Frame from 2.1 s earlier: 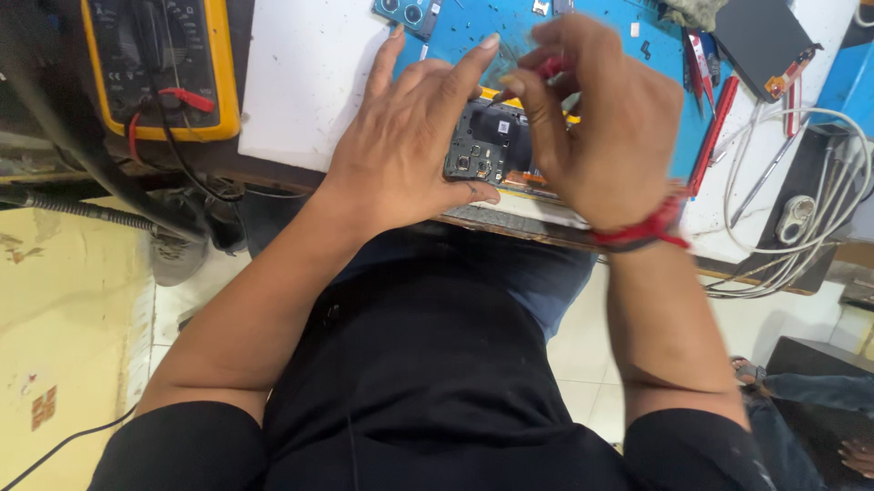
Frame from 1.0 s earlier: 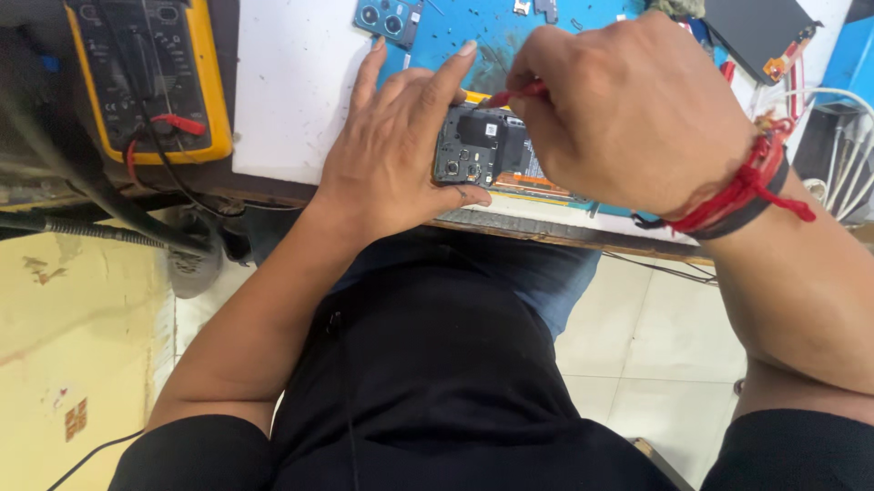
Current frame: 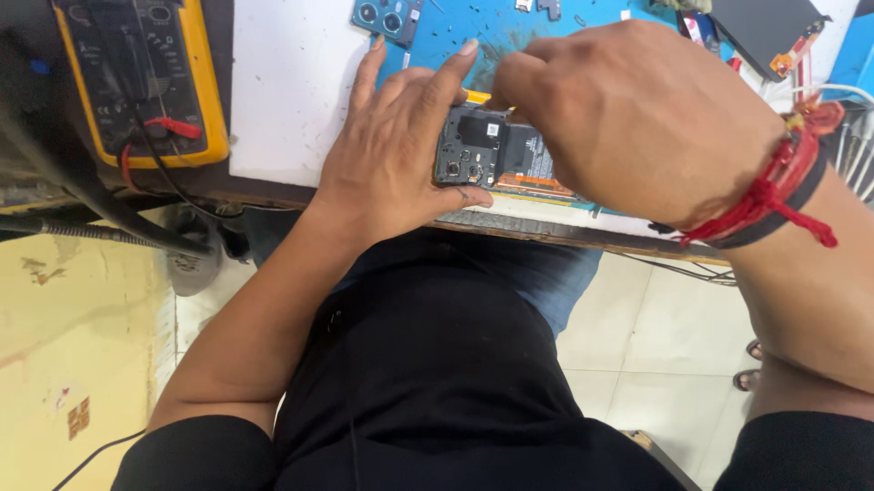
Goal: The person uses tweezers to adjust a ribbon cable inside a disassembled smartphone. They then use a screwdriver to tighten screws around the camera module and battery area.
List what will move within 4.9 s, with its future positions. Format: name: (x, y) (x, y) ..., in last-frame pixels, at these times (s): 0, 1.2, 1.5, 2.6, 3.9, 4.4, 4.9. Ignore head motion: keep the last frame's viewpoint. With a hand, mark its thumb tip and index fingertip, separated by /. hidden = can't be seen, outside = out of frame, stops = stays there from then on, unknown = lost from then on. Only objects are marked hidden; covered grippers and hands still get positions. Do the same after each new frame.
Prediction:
red precision screwdriver: hidden hidden hidden (650, 160) (660, 151) (550, 73) (598, 114)
opened smartphone: (513, 153) (502, 151) (499, 152) (534, 157) stops
left hand: (488, 215)/(463, 42) (490, 214)/(465, 43) (489, 215)/(467, 43) (393, 146)/(389, 169) (409, 158)/(394, 148) (447, 161)/(423, 100) (499, 170)/(472, 84)
right hand: (543, 102)/(523, 90) (498, 87)/(543, 79) (502, 81)/(530, 62) (662, 165)/(657, 170) (691, 154)/(692, 138) (535, 77)/(579, 52) (605, 118)/(664, 93)

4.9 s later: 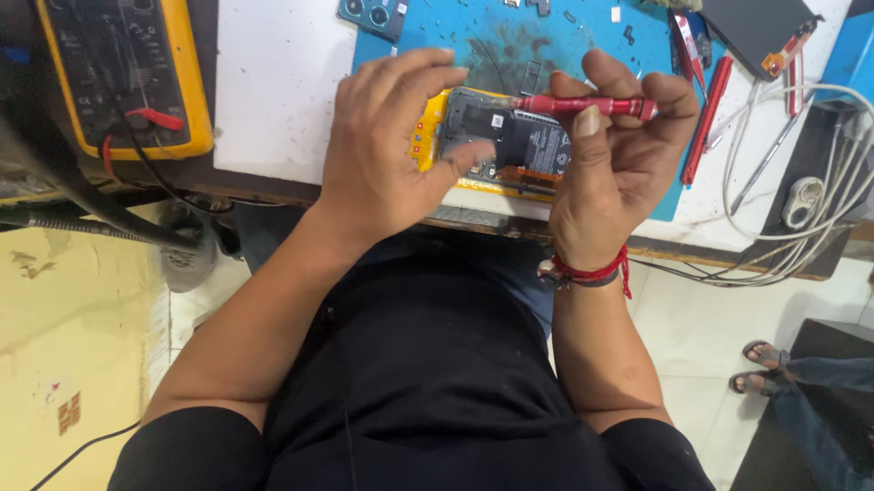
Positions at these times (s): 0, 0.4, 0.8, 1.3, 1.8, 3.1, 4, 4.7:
red precision screwdriver: (579, 106) (559, 125) (553, 130) (538, 134) (547, 163) (512, 88) (477, 102) (509, 137)
teal camera lens cover: (371, 12) (371, 12) (371, 12) (371, 12) (371, 12) (371, 12) (373, 19) (350, 13)
opened smartphone: (516, 143) (516, 143) (516, 143) (516, 143) (521, 140) (503, 141) (533, 136) (533, 136)
left hand: (483, 164)/(453, 78) (465, 134)/(463, 118) (467, 136)/(465, 121) (477, 147)/(471, 121) (494, 195)/(488, 61) (496, 196)/(445, 24) (349, 52)/(343, 4) (312, 48)/(330, 22)
right hand: (585, 111)/(642, 84) (562, 132)/(611, 112) (559, 138)/(606, 120) (534, 142)/(589, 97) (552, 168)/(590, 131) (516, 96)/(547, 51) (481, 88)/(516, 75) (477, 85)/(507, 66)

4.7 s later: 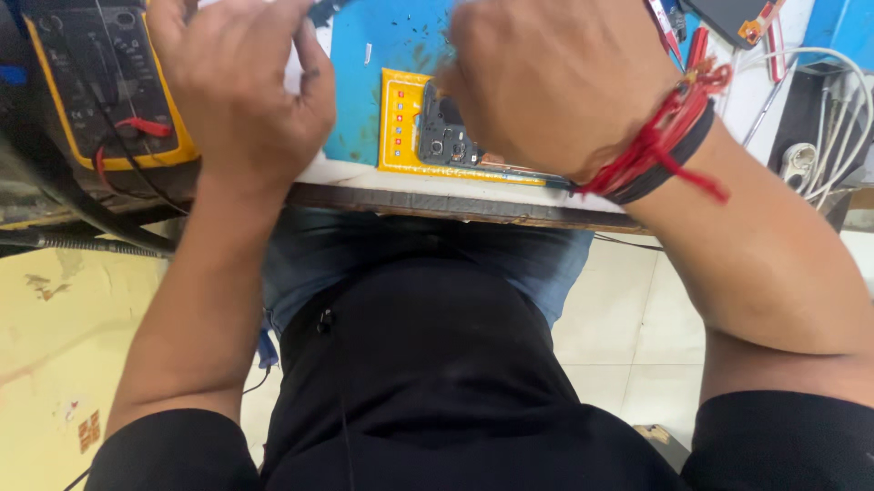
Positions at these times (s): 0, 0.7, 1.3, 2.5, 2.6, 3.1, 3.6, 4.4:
red precision screwdriver: (491, 123) (521, 152) (490, 170) (509, 188) (497, 183) (497, 148) (511, 24) (535, 72)
teal camera lens cover: (325, 10) (468, 150) (457, 142) (456, 144) (458, 134) (464, 138) (470, 145) (469, 145)
left hand: (292, 49)/(307, 21) (441, 176)/(440, 145) (435, 168)/(434, 146) (461, 199)/(458, 145) (465, 196)/(462, 140) (466, 222)/(461, 141) (484, 231)/(460, 136) (446, 115)/(442, 103)
right hand: (455, 73)/(483, 53) (500, 150)/(507, 125) (474, 167)/(472, 137) (499, 183)/(480, 140) (495, 184)/(484, 135) (500, 157)/(495, 130) (521, 9)/outside (533, 71)/(593, 27)

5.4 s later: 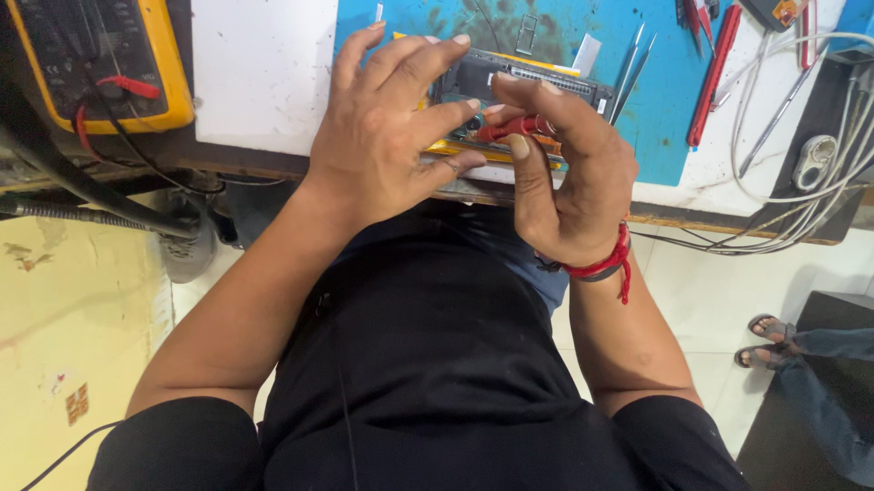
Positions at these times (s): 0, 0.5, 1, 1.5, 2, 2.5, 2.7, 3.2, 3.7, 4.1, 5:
red precision screwdriver: (516, 128) (501, 134) (475, 130) (540, 84) (625, 24) outside outside (515, 50) (512, 77) (537, 1) (531, 75)
left hand: (472, 167)/(461, 114) (468, 158)/(461, 114) (470, 152)/(460, 111) (473, 153)/(460, 111) (476, 163)/(454, 69) (445, 112)/(387, 30) (439, 104)/(401, 45) (425, 87)/(405, 64) (430, 95)/(416, 83) (389, 74)/(392, 39) (439, 99)/(434, 82)
right hand: (513, 128)/(537, 86) (479, 139)/(508, 124) (479, 132)/(529, 127) (483, 135)/(522, 123) (558, 32)/(587, 41) outside outside (523, 55)/(568, 4) (526, 84)/(564, 46) (525, 9)/outside (542, 81)/(580, 49)

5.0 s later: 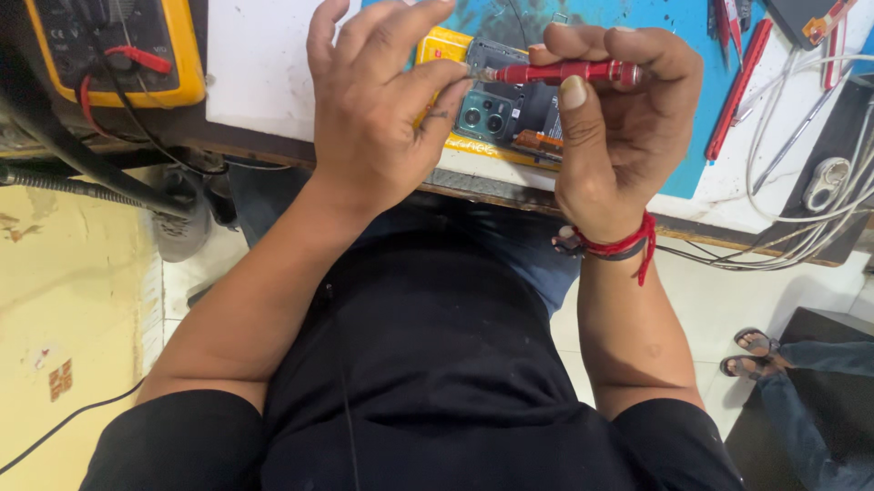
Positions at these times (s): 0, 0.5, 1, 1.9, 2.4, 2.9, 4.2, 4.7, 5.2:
red precision screwdriver: (560, 72) (555, 79) (545, 87) (532, 57) (517, 57) (500, 66) (692, 15) (611, 34) (514, 163)
left hand: (460, 91)/(456, 72) (463, 96)/(461, 75) (462, 102)/(458, 83) (494, 150)/(453, 3) (491, 145)/(460, 4) (490, 147)/(454, 11) (492, 156)/(484, 105) (486, 152)/(474, 107) (471, 148)/(459, 97)
right hand: (570, 79)/(614, 48) (568, 87)/(609, 53) (548, 91)/(598, 40) (543, 58)/(561, 24) (524, 65)/(569, 57) (506, 37)/(547, 19) (706, 7)/(707, 18) (595, 59)/(597, 45) (495, 150)/(504, 91)

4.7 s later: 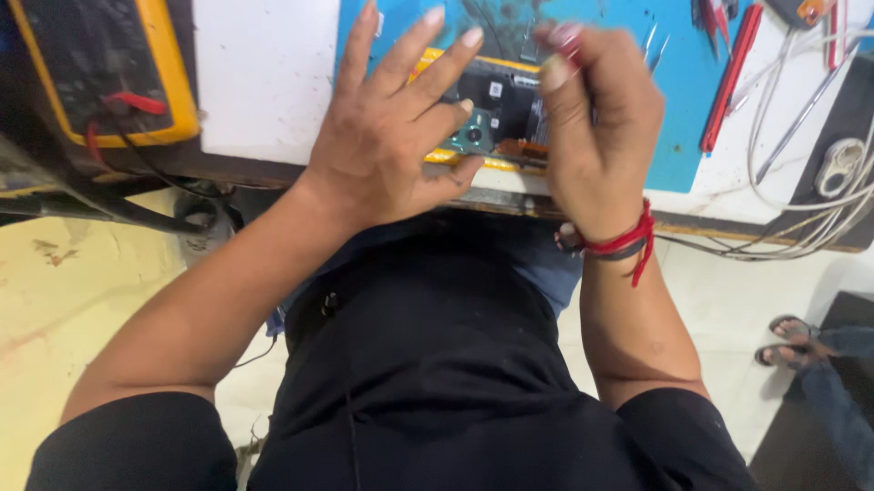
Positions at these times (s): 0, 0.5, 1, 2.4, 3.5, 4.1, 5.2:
red precision screwdriver: (563, 44) (488, 173) (503, 171) (506, 167) hidden (568, 55) (552, 82)
left hand: (461, 164)/(446, 121) (447, 161)/(430, 113) (427, 162)/(421, 133) (407, 164)/(411, 155) (452, 94)/(442, 57) (466, 109)/(464, 91) (481, 151)/(476, 127)
right hand: (549, 69)/(552, 55) (469, 162)/(472, 104) (478, 156)/(467, 106) (475, 153)/(474, 108) unknown

